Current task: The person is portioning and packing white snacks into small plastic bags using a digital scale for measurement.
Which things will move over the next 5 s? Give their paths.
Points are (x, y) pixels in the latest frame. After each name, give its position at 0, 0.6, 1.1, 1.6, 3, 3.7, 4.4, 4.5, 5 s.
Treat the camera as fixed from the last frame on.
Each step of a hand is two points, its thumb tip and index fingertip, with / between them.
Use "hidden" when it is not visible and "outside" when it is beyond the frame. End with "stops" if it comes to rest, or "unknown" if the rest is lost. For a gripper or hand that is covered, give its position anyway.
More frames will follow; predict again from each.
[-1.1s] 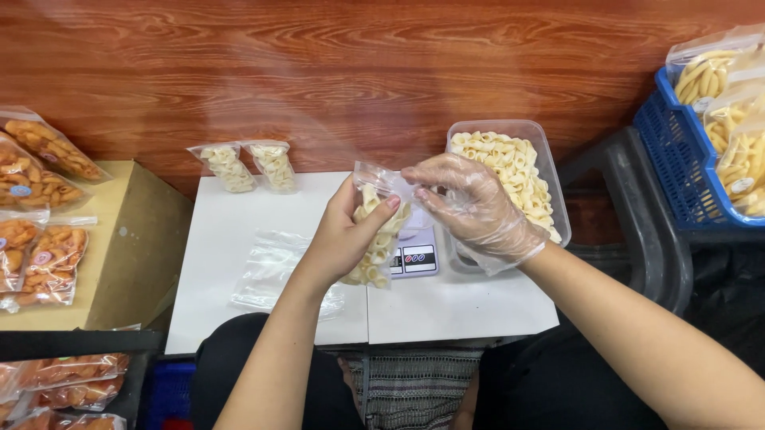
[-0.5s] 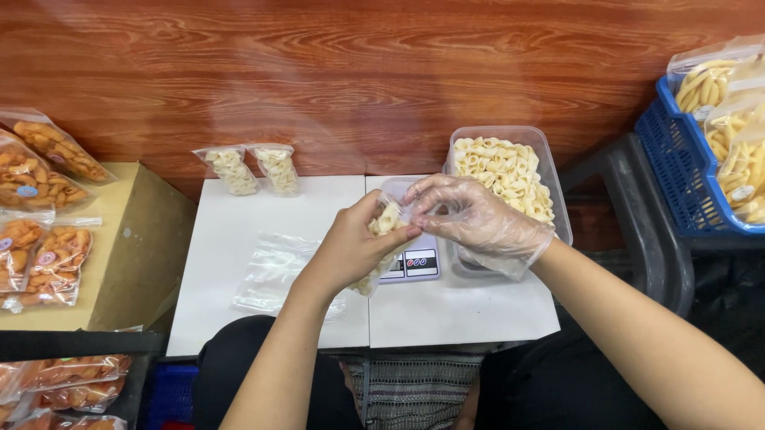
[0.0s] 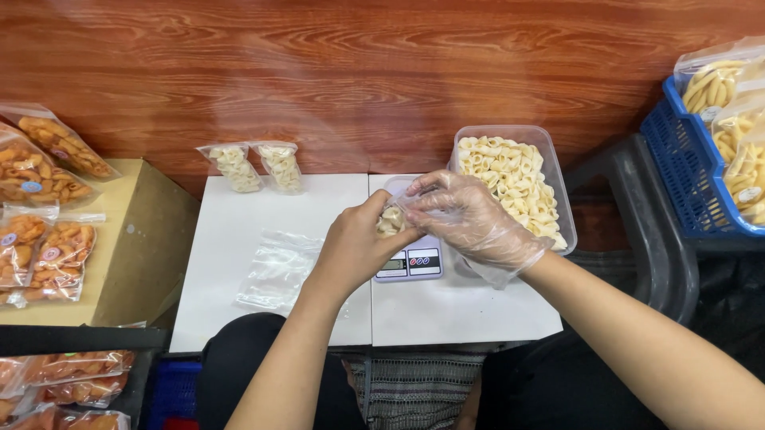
small clear zip bag of white snacks: (385, 229) (388, 237) (387, 241) (392, 245) (384, 262) (389, 256) stops
left hand: (424, 236)/(397, 221) (414, 235)/(401, 236) (414, 242)/(402, 241) (427, 260)/(401, 246) (409, 239)/(404, 246) (407, 235)/(401, 250) (405, 229)/(399, 247) (404, 229)/(398, 247) (400, 220)/(393, 241)
right hand: (406, 221)/(405, 212) (398, 230)/(402, 221) (399, 231)/(398, 220) (407, 237)/(402, 233) (412, 245)/(411, 238) (403, 256)/(403, 248) (406, 262)/(413, 257) (403, 264)/(414, 256) (414, 263)/(415, 259)

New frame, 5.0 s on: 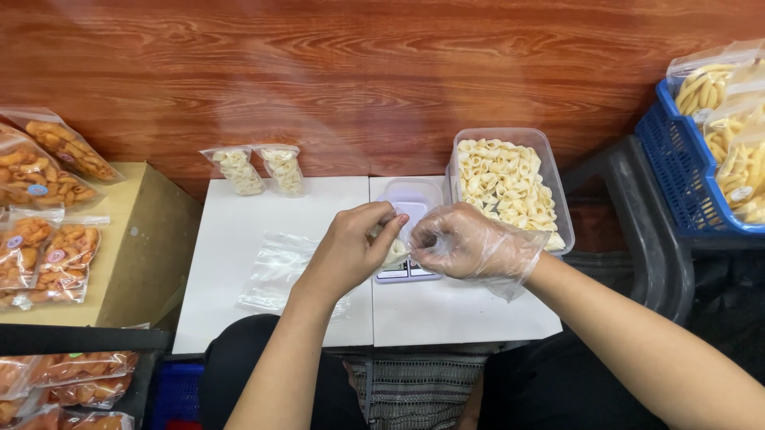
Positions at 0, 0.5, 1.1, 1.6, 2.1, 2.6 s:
small clear zip bag of white snacks: (390, 251) (389, 252) (387, 255) (376, 268) (386, 260) (394, 254)
left hand: (402, 218)/(396, 238) (400, 216)/(394, 237) (402, 222)/(394, 241) (407, 235)/(409, 232) (411, 224)/(400, 235) (451, 284)/(403, 198)
right hand: (416, 259)/(417, 256) (413, 254)/(419, 254) (409, 254)/(417, 257) (426, 248)/(437, 252) (412, 241)/(415, 240) (405, 236)/(406, 237)

